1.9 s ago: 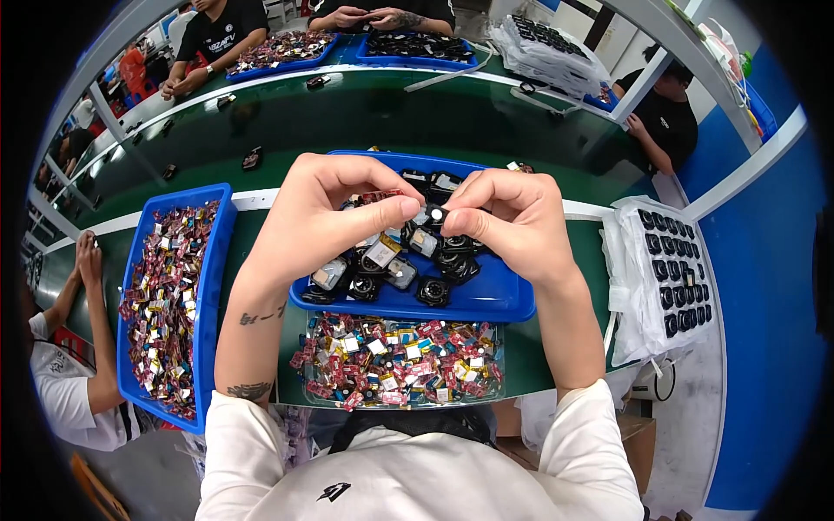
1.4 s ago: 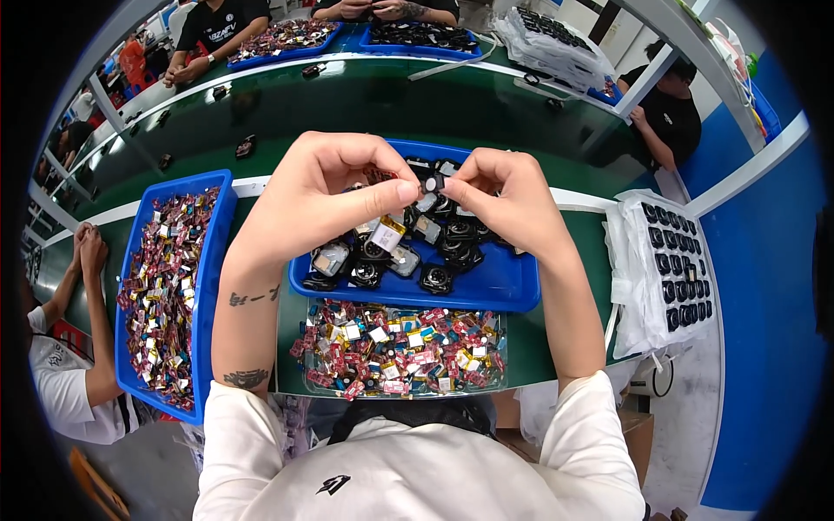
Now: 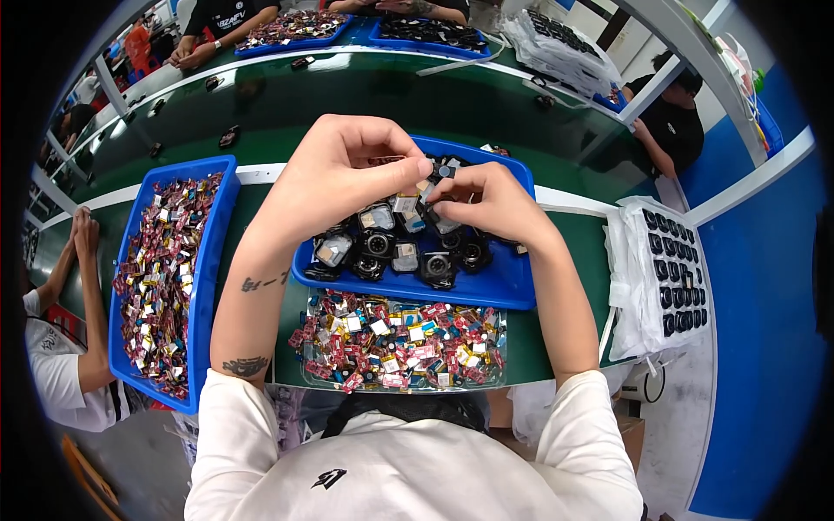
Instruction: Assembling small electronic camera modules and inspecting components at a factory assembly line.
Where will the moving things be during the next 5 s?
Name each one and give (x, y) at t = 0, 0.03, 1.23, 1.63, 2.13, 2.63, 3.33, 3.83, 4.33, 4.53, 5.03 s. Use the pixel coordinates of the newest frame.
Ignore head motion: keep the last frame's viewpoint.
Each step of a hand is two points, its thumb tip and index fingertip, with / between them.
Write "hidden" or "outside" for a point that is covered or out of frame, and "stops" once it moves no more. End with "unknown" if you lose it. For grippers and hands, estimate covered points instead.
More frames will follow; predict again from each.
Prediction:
red circuit board with battery: (397, 176) (397, 176) (412, 166) (445, 170) (466, 166) (471, 164) (569, 176) (537, 184) stops
black plastic module housing: (443, 171) (443, 170) (458, 165) (475, 158) (477, 162) (476, 151) (568, 173) (533, 182) stops
black plastic module housing: hidden hidden hidden hidden hidden hidden (418, 276) (411, 272) (428, 284) (434, 267) hidden
left hand: (423, 166)/(416, 172) (422, 167)/(416, 172) (433, 164)/(432, 158) (442, 166)/(438, 154) (451, 176)/(452, 176) (445, 166)/(438, 160) (365, 76)/(372, 93) (352, 124)/(363, 141) (383, 135)/(382, 135) (414, 151)/(412, 138) (423, 152)/(418, 138)
right hand: (440, 216)/(435, 201) (441, 208)/(438, 196) (458, 165)/(456, 147) (481, 149)/(490, 140) (478, 159)/(501, 157) (473, 158)/(482, 149) (578, 169)/(580, 173) (438, 275)/(432, 258) (413, 302)/(409, 293) (410, 274)/(406, 268) (405, 315)/(396, 311)

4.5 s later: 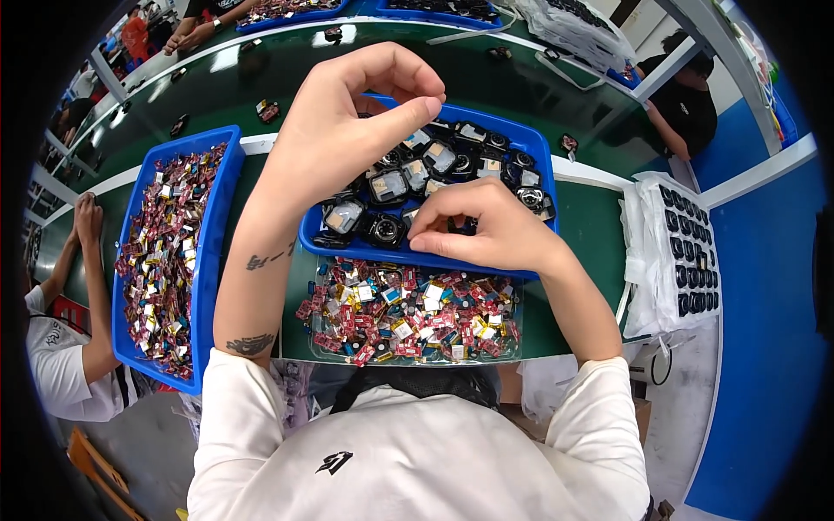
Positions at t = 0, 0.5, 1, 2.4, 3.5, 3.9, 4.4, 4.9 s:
red circuit board with battery: hidden hidden (408, 266) (406, 282) (473, 134) (491, 136) (452, 144) (424, 134)
black plastic module housing: (459, 224) hidden hidden (422, 278) hidden hidden hidden (491, 112)
left hand: (434, 107)/(431, 94) (443, 107)/(438, 94) (449, 124)/(441, 116) (455, 124)/(445, 120) (461, 145)/(449, 147) (468, 154)/(482, 119) (453, 145)/(452, 137) (458, 137)/(449, 138)
right hand: (426, 239)/(421, 233) (419, 283)/(410, 279) (431, 266)/(422, 252) (417, 278)/(419, 269) (483, 135)/(488, 111) (508, 115)/(507, 83) (489, 134)/(486, 137) (487, 128)/(474, 116)

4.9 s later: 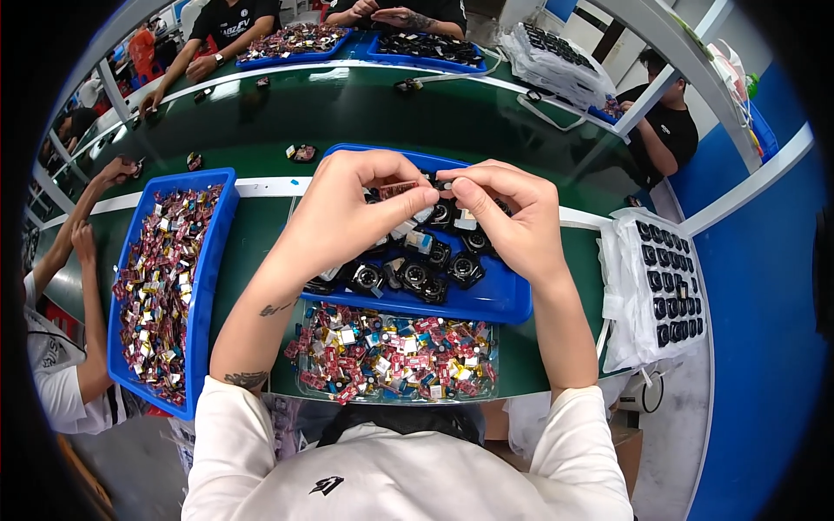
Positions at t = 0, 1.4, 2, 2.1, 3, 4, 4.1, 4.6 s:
red circuit board with battery: (399, 193) (384, 191) (387, 194) (387, 193) (437, 190) (449, 185) (446, 184) (512, 153)
black plastic module housing: (444, 186) (427, 193) (428, 195) (427, 194) (459, 187) (458, 184) (456, 183) (515, 145)
left hand: (430, 196)/(423, 196) (409, 187)/(399, 184) (414, 185)/(400, 185) (414, 185)/(400, 185) (428, 198)/(421, 191) (436, 193)/(404, 199) (433, 191)/(403, 196) (342, 105)/(345, 114)
right hand: (457, 186)/(446, 174) (428, 199)/(424, 166) (431, 197)/(426, 170) (433, 197)/(425, 170) (464, 171)/(460, 156) (454, 194)/(470, 174) (453, 188)/(459, 163) (519, 138)/(520, 133)

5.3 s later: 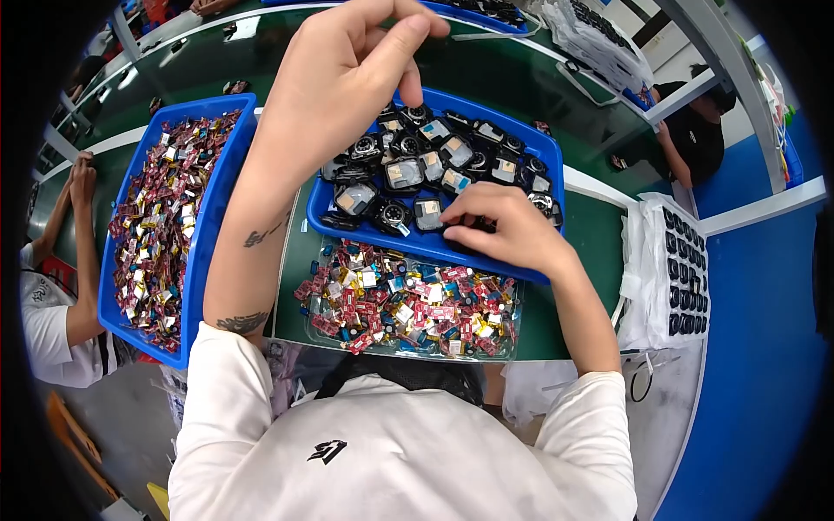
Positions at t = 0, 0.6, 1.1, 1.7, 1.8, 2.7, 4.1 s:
red circuit board with battery: hidden (420, 277) (421, 264) (484, 202) (506, 154) (521, 150) (464, 127)
black plastic module housing: (467, 228) (479, 272) (473, 271) hidden hidden hidden (614, 104)
left hand: (441, 22)/(435, 58) (395, 84)/(409, 101) (446, 87)/(451, 67) (491, 161)/(490, 130) (485, 191)/(499, 137) (498, 150)/(501, 138) (494, 140)/(491, 133)
right hand: (454, 235)/(450, 219) (431, 292)/(432, 281) (438, 272)/(433, 264) (521, 158)/(518, 162) (540, 126)/(537, 131) (526, 158)/(523, 116) (527, 149)/(530, 137)

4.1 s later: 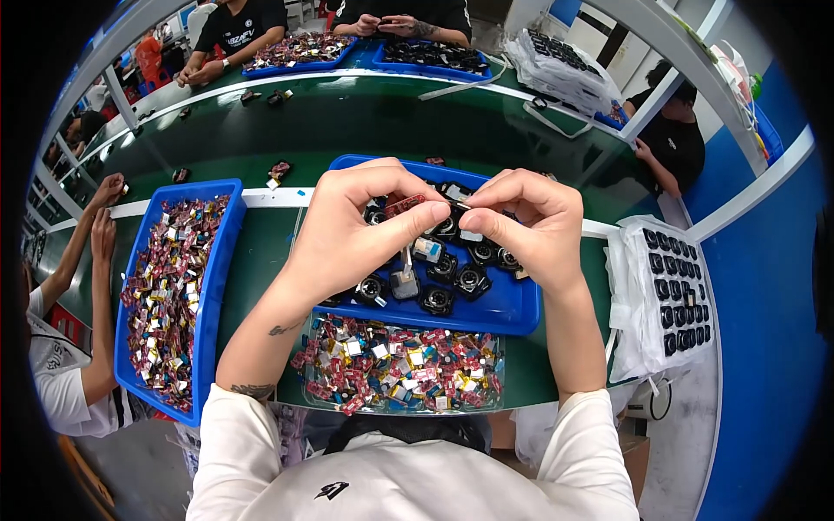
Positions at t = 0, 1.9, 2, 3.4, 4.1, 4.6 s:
red circuit board with battery: (407, 208) (397, 204) (394, 200) (442, 198) (465, 224) (585, 202)
black plastic module housing: (457, 199) (444, 191) (443, 189) (459, 191) (468, 207) (588, 197)
left hand: (436, 215)/(434, 208) (421, 191)/(423, 197) (421, 190)/(423, 195) (436, 210)/(430, 201) (448, 207)/(428, 200) (443, 200)/(435, 218)
right hand: (467, 217)/(469, 204) (454, 183)/(456, 174) (455, 184)/(456, 173) (468, 187)/(475, 173) (467, 207)/(467, 190) (598, 191)/(597, 193)

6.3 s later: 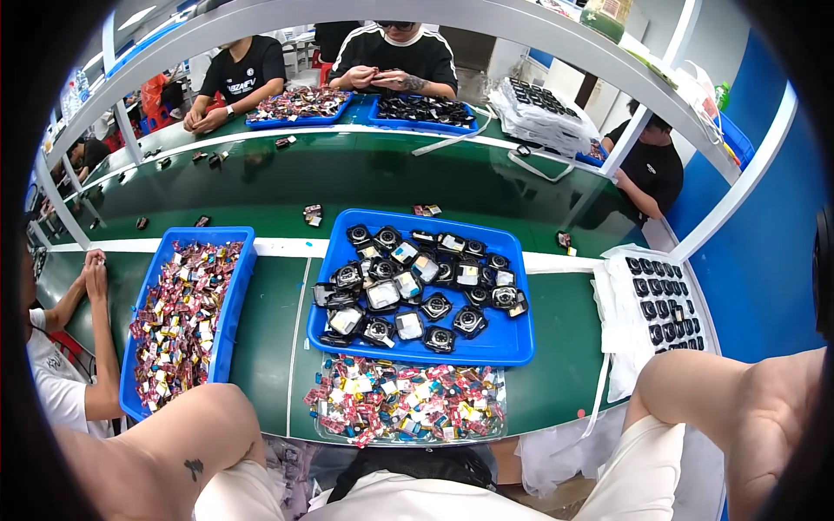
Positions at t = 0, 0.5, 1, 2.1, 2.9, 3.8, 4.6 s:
red circuit board with battery: hidden hidden (360, 373) (472, 255) (486, 269) (470, 261) (429, 250)

